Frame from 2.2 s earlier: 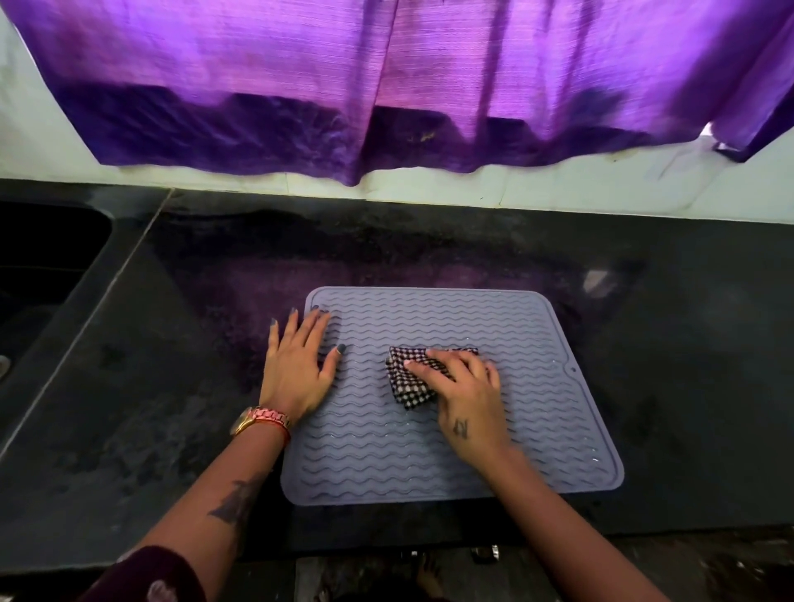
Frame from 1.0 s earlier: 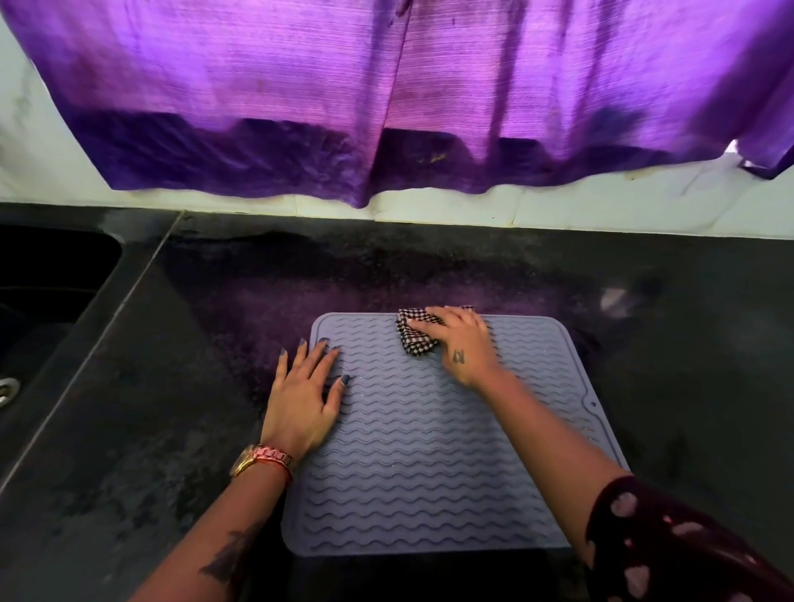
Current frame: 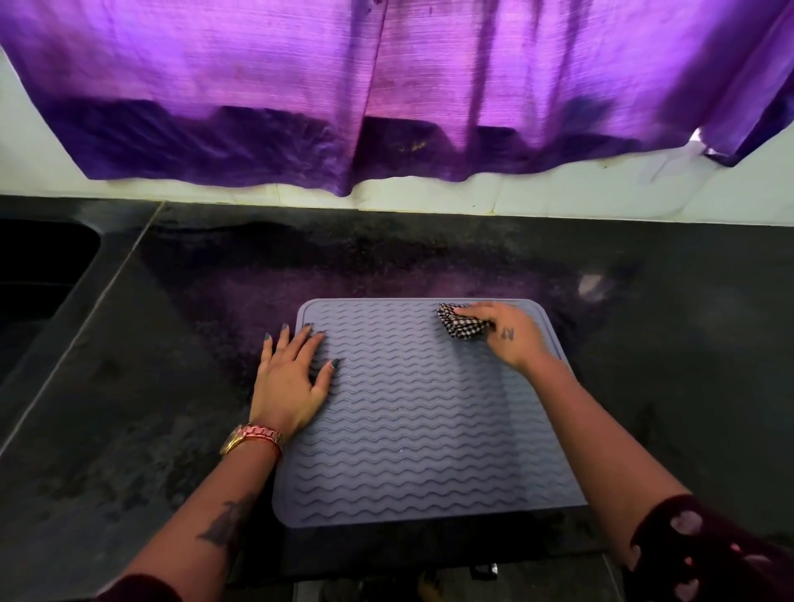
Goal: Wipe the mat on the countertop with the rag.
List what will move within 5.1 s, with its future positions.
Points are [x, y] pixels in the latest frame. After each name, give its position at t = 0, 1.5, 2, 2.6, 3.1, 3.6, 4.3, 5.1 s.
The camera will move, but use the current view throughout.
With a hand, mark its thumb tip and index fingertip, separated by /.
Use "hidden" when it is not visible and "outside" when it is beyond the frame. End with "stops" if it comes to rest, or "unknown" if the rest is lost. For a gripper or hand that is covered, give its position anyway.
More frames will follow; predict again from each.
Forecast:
black and white checkered rag: [465, 320] [489, 452] [520, 490] [528, 443] [506, 399] [492, 358] [491, 308] [534, 325]
right hand: [493, 332]/[458, 304] [520, 467]/[481, 432] [543, 507]/[508, 474] [559, 447]/[524, 416] [532, 412]/[500, 384] [523, 361]/[491, 341] [516, 318]/[487, 291] [550, 343]/[547, 317]

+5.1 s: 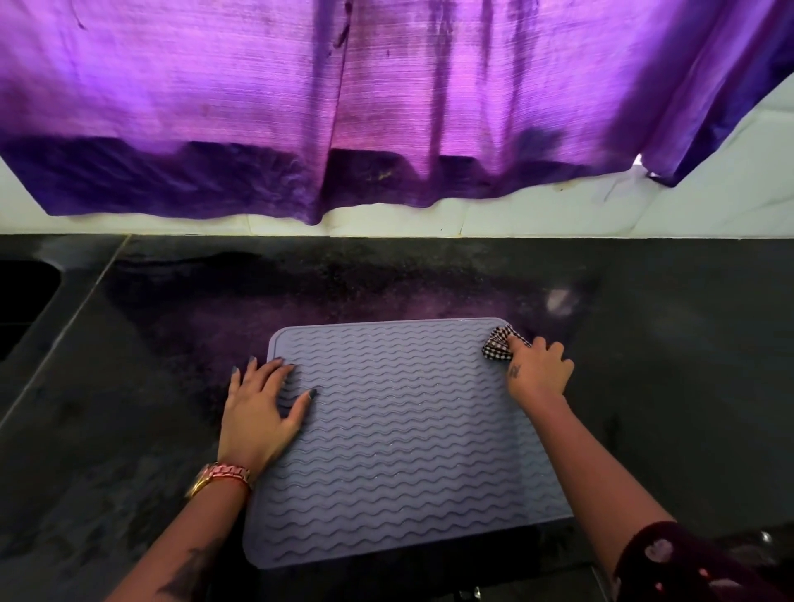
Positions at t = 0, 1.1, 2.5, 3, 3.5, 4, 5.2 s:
black and white checkered rag: [502, 343] [511, 465] [402, 346] [303, 347] [265, 391] [253, 473] [514, 487]
left hand: [310, 390]/[291, 365] [306, 398]/[287, 371] [259, 407]/[227, 383] [257, 406]/[228, 380] [223, 401]/[216, 376] [199, 403]/[209, 377] [267, 420]/[241, 396]
right hand: [519, 359]/[515, 335] [512, 461]/[505, 444] [392, 332]/[404, 338] [305, 345]/[311, 334] [281, 397]/[254, 374] [275, 493]/[243, 452] [551, 488]/[500, 497]

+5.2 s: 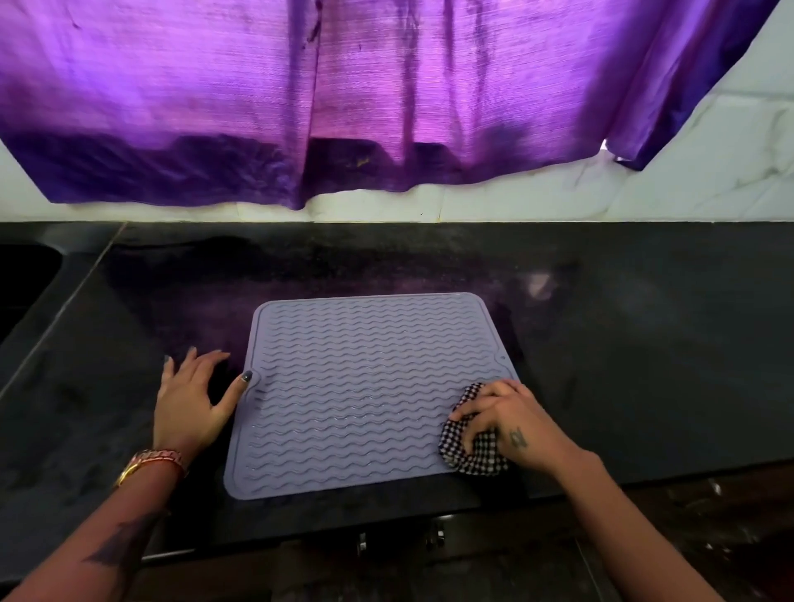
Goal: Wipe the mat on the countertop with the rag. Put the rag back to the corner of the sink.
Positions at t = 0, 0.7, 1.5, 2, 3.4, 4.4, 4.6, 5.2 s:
black and white checkered rag: [471, 434] [469, 358] [148, 357] [8, 332] outside outside stops
left hand: [246, 375]/[226, 359] [253, 370]/[232, 349] [86, 378]/[64, 324] outside outside outside outside outside
right hand: [505, 434]/[458, 443] [474, 362]/[450, 333] [85, 367]/[87, 344] outside outside outside outside outside

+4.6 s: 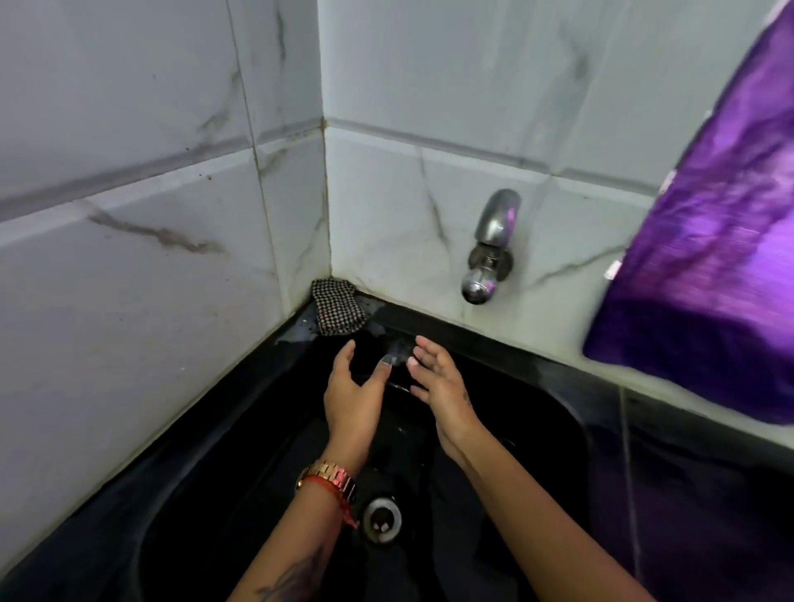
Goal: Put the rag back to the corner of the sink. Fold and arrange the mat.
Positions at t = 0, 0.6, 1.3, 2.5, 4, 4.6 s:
left hand: [387, 358]/[355, 335] outside/[675, 563] outside outside outside outside
right hand: [407, 362]/[411, 336] outside unknown

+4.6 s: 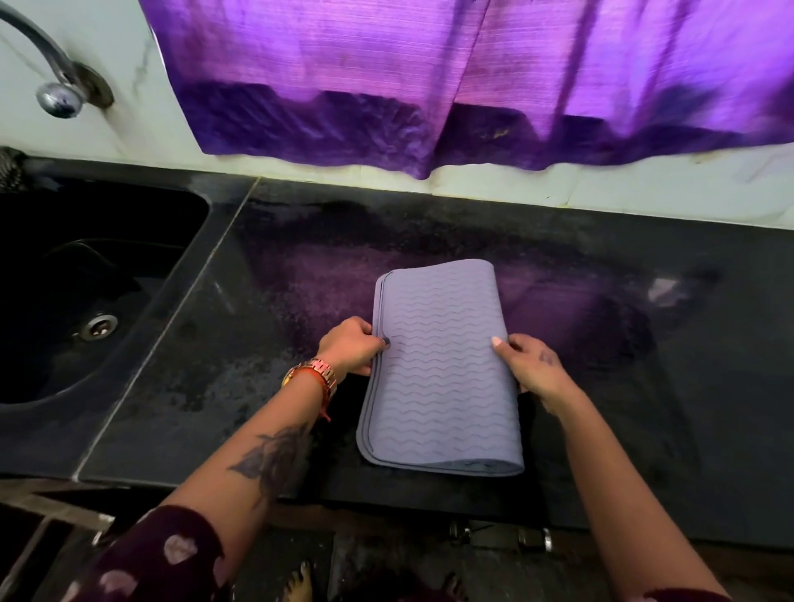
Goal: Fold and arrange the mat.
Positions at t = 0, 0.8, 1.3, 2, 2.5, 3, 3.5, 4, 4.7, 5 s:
gray silicone drying mat: [442, 364] [370, 318] [308, 339] [319, 341] [316, 339] [322, 318] [328, 285] [327, 289] [325, 304] [319, 301]
left hand: [388, 339]/[379, 337] [335, 364]/[312, 362] [281, 385]/[268, 400] [191, 337]/[204, 304] [200, 312]/[208, 292] [199, 229]/[207, 228] [205, 188]/[207, 188] [229, 200]/[231, 207] [235, 248]/[229, 253] [228, 301]/[218, 292]
right hand: [491, 336]/[491, 351] [379, 253]/[374, 253] [320, 281]/[310, 266] [423, 341]/[397, 311] [404, 318]/[396, 297] [417, 233]/[412, 230] [406, 198]/[405, 203] [391, 209]/[390, 214] [380, 261]/[392, 256] [365, 323]/[395, 293]

